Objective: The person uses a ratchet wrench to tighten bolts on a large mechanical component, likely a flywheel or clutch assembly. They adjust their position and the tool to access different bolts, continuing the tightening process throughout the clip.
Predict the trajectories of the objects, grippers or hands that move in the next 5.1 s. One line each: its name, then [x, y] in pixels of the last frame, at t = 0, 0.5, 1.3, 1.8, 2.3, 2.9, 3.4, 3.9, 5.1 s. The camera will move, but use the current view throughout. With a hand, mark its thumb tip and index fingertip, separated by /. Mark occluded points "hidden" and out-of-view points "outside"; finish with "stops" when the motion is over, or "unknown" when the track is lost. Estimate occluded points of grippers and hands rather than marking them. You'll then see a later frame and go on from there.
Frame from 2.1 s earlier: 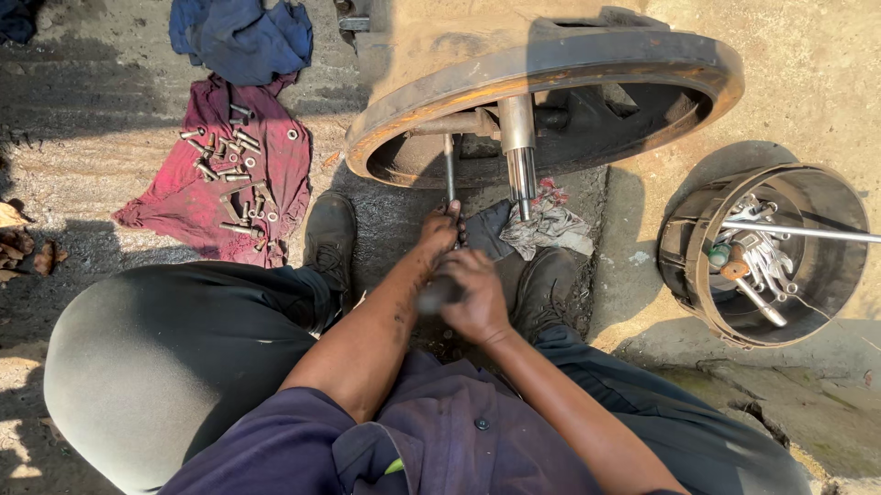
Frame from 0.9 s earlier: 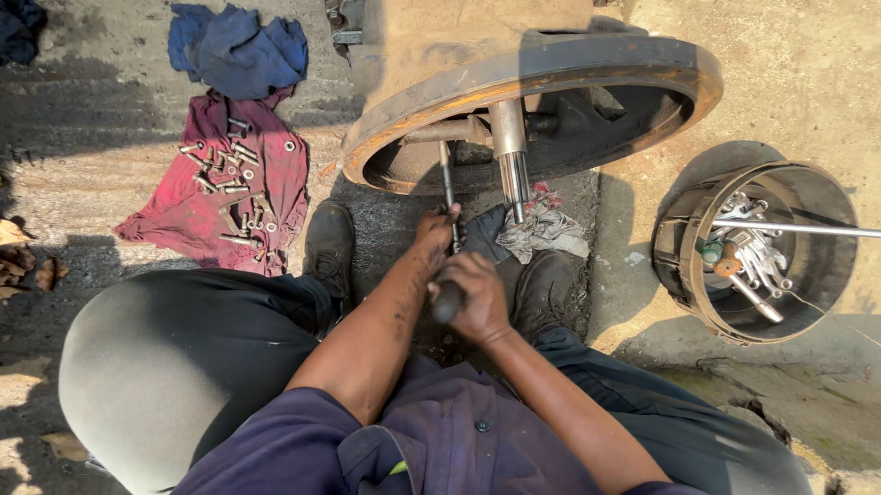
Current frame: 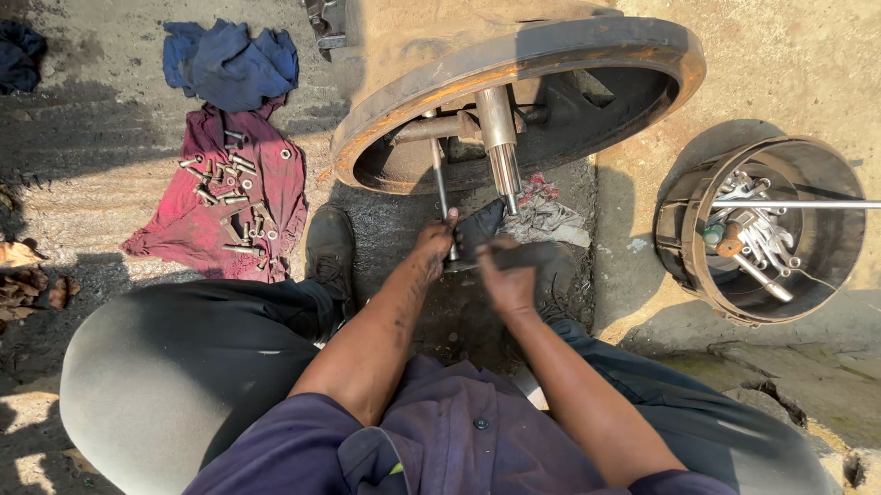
ratchet wrench with extension bar: [489, 260] [459, 265] [495, 262] [495, 260] [485, 262] [474, 264] [447, 266] [473, 246] [478, 252]
left hand: [460, 207]/[461, 231] [461, 203]/[459, 225] [451, 195]/[460, 208] [454, 195]/[455, 206] [454, 197]/[447, 203] [449, 190]/[445, 193] [456, 187]/[448, 191] [425, 225]/[405, 242] [426, 73]/[415, 62]
right hand: [481, 256]/[482, 257] [472, 266]/[475, 258] [503, 247]/[491, 253] [505, 241]/[496, 248] [494, 240]/[494, 238] [455, 254]/[475, 227] [442, 258]/[460, 228] [458, 245]/[467, 223] [447, 232]/[449, 220]

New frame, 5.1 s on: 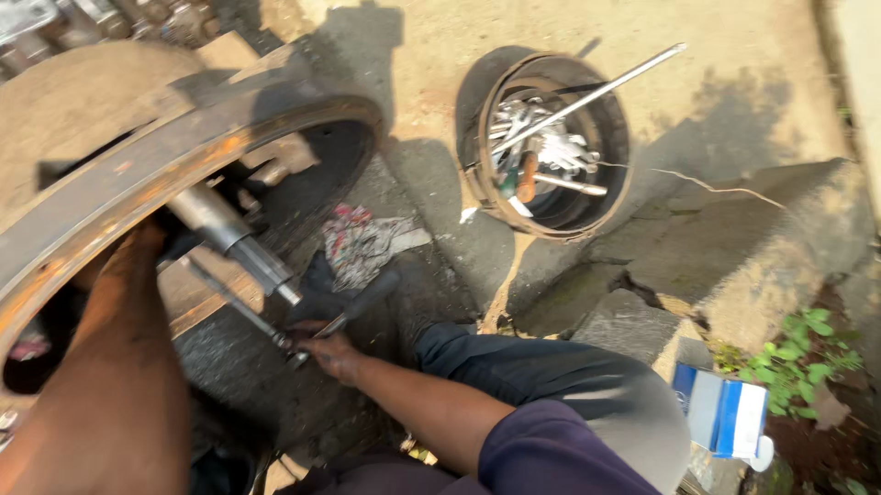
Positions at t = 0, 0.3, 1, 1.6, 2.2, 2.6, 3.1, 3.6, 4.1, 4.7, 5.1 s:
ratchet wrench with extension bar: [324, 331] [300, 370] [301, 366] [347, 315] [307, 362] [354, 316] [352, 311] [340, 347] [304, 374] [316, 365] [340, 321]
left hand: [141, 185]/[121, 179] [162, 186]/[145, 183] [151, 184]/[137, 185] [194, 280]/[188, 285] [285, 302]/[282, 324] [278, 300]/[285, 302] [277, 300]/[281, 304] [268, 307]/[268, 312] [262, 310]/[266, 315] [259, 304]/[261, 302] [262, 290]/[272, 291]
right hand: [273, 340]/[275, 318] [278, 358]/[277, 321] [282, 362]/[284, 318] [297, 330]/[286, 323] [305, 346]/[302, 331] [311, 330]/[311, 321] [323, 321]/[309, 331] [296, 343]/[295, 340] [282, 366]/[296, 342] [282, 360]/[288, 345] [315, 323]/[298, 339]

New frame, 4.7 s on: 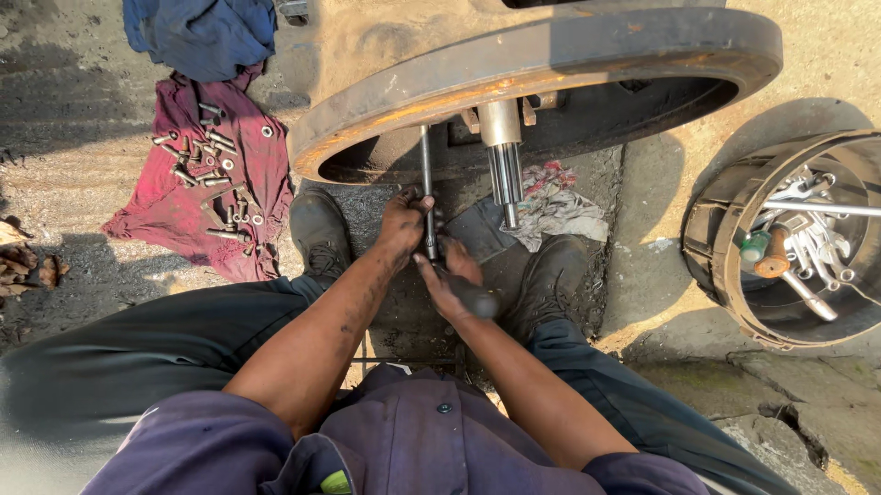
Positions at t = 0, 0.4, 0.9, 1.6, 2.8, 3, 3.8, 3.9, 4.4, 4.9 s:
ratchet wrench with extension bar: [445, 275] [485, 254] [478, 270] [480, 272] [440, 279] [460, 279] [486, 268] [487, 252] [463, 287] [502, 347]
short steel socket: hidden hidden hidden hidden hidden hidden hidden hidden [398, 131] [397, 227]
left hand: [434, 196]/[433, 195] [447, 186]/[450, 192] [443, 180]/[440, 185] [438, 166]/[442, 181] [429, 164]/[435, 187] [434, 165]/[437, 185] [444, 163]/[442, 171] [447, 163]/[446, 172] [423, 180]/[431, 197] [374, 208]/[403, 223]
right hand: [427, 253]/[433, 243] [462, 240]/[441, 244] [452, 246]/[443, 242] [450, 248]/[447, 242] [429, 258]/[437, 233] [437, 250]/[440, 234] [452, 245]/[441, 245] [465, 239]/[444, 245] [438, 262]/[432, 260] [459, 364]/[442, 357]

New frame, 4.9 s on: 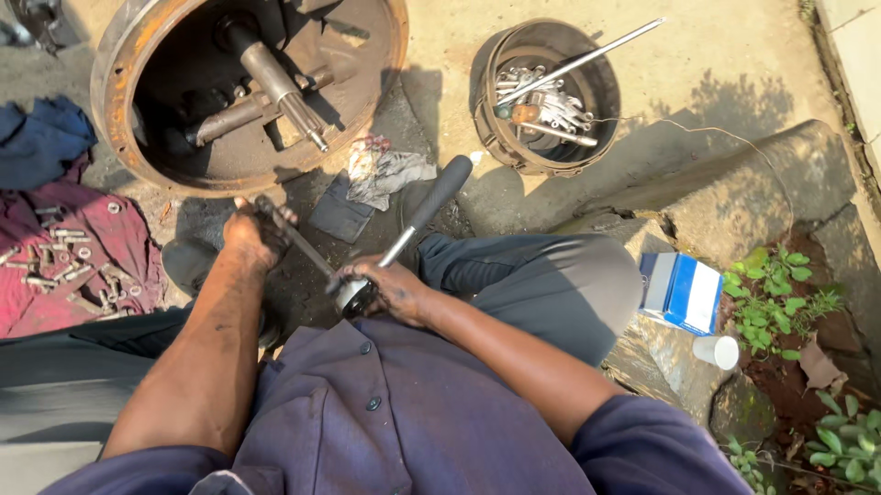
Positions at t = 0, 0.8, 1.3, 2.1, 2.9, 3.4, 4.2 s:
ratchet wrench with extension bar: [392, 254] [474, 231] [421, 215] [337, 227] [240, 281] [250, 271] [262, 271]
short steel socket: [262, 205] hidden hidden hidden [282, 254] stops
round bucket of tools: [548, 98] [548, 98] [548, 98] [548, 98] [551, 91] [517, 134] [524, 129]
left hand: [236, 199]/[266, 200] [289, 228]/[260, 232] [274, 246]/[252, 250] [352, 222]/[355, 239] [290, 257]/[285, 277] [305, 247]/[296, 267] [311, 249]/[300, 268]
right hand: [353, 264]/[341, 273] [400, 262]/[403, 273] [365, 228]/[367, 250] [355, 259]/[372, 254] [519, 158]/[542, 172] [529, 180]/[529, 182] [517, 193]/[543, 179]

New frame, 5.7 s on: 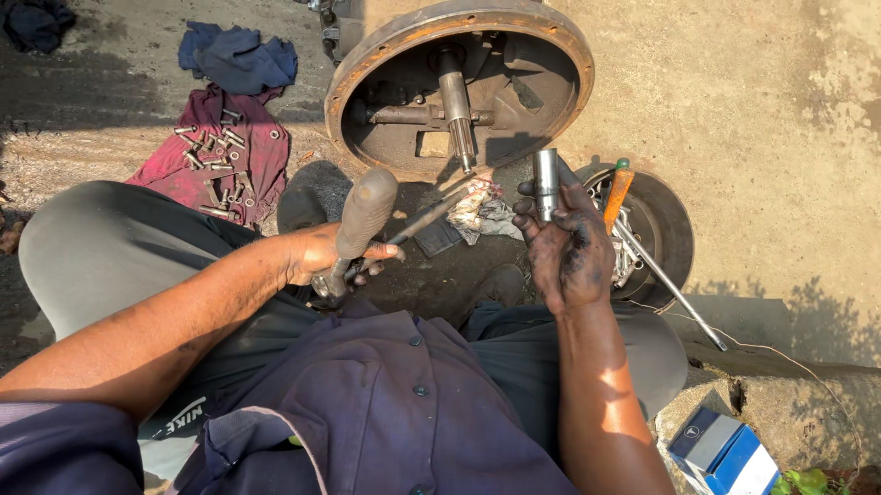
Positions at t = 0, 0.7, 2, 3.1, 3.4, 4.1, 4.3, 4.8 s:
ratchet wrench with extension bar: [347, 254] [341, 297] [417, 256] [414, 246] [420, 238] [462, 246] [449, 247] [453, 241]
deep chrome socket: [546, 183] [556, 200] [397, 134] [405, 98] [404, 104] stops
left hand: [395, 251]/[399, 262] [384, 261]/[406, 271] [403, 219]/[391, 219] [416, 191]/[413, 204] [421, 185]/[425, 204] [424, 195]/[424, 216] [416, 192]/[419, 212] [422, 194]/[419, 210]
right hand: [563, 214]/[549, 166] [552, 204]/[566, 188] [427, 255]/[437, 246] [398, 252]/[399, 229] [403, 237]/[403, 213] [506, 233]/[502, 234] [509, 233]/[498, 233] [505, 221]/[498, 222]

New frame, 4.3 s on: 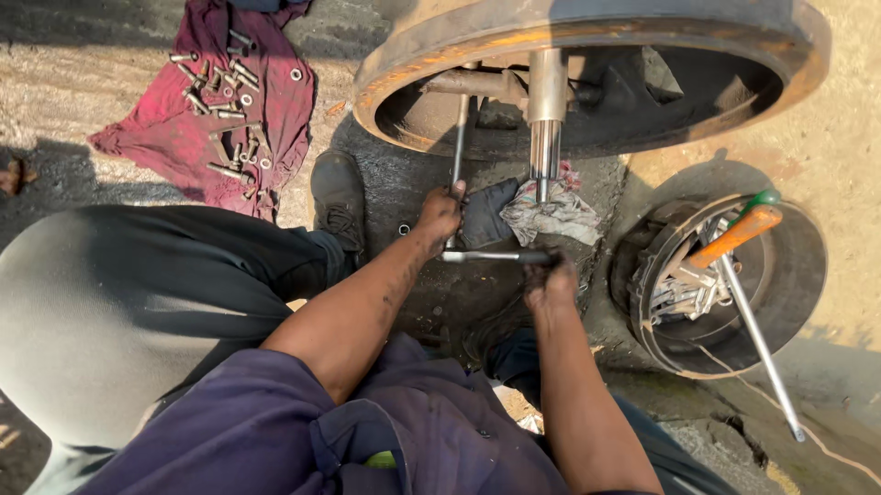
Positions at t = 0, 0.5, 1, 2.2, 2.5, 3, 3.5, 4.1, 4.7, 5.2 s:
ratchet wrench with extension bar: [493, 256] [499, 258] [489, 261] [485, 255] [498, 250] [510, 254] [499, 261] [479, 259] [449, 229] [469, 257]
right hand: [570, 253]/[555, 249] [569, 256]/[560, 255] [512, 261]/[518, 252] [501, 258]/[505, 256] [574, 240]/[559, 239] [575, 241]/[564, 236] [530, 257]/[528, 252] [501, 263]/[508, 264] [496, 260]/[492, 248] [511, 263]/[516, 264]

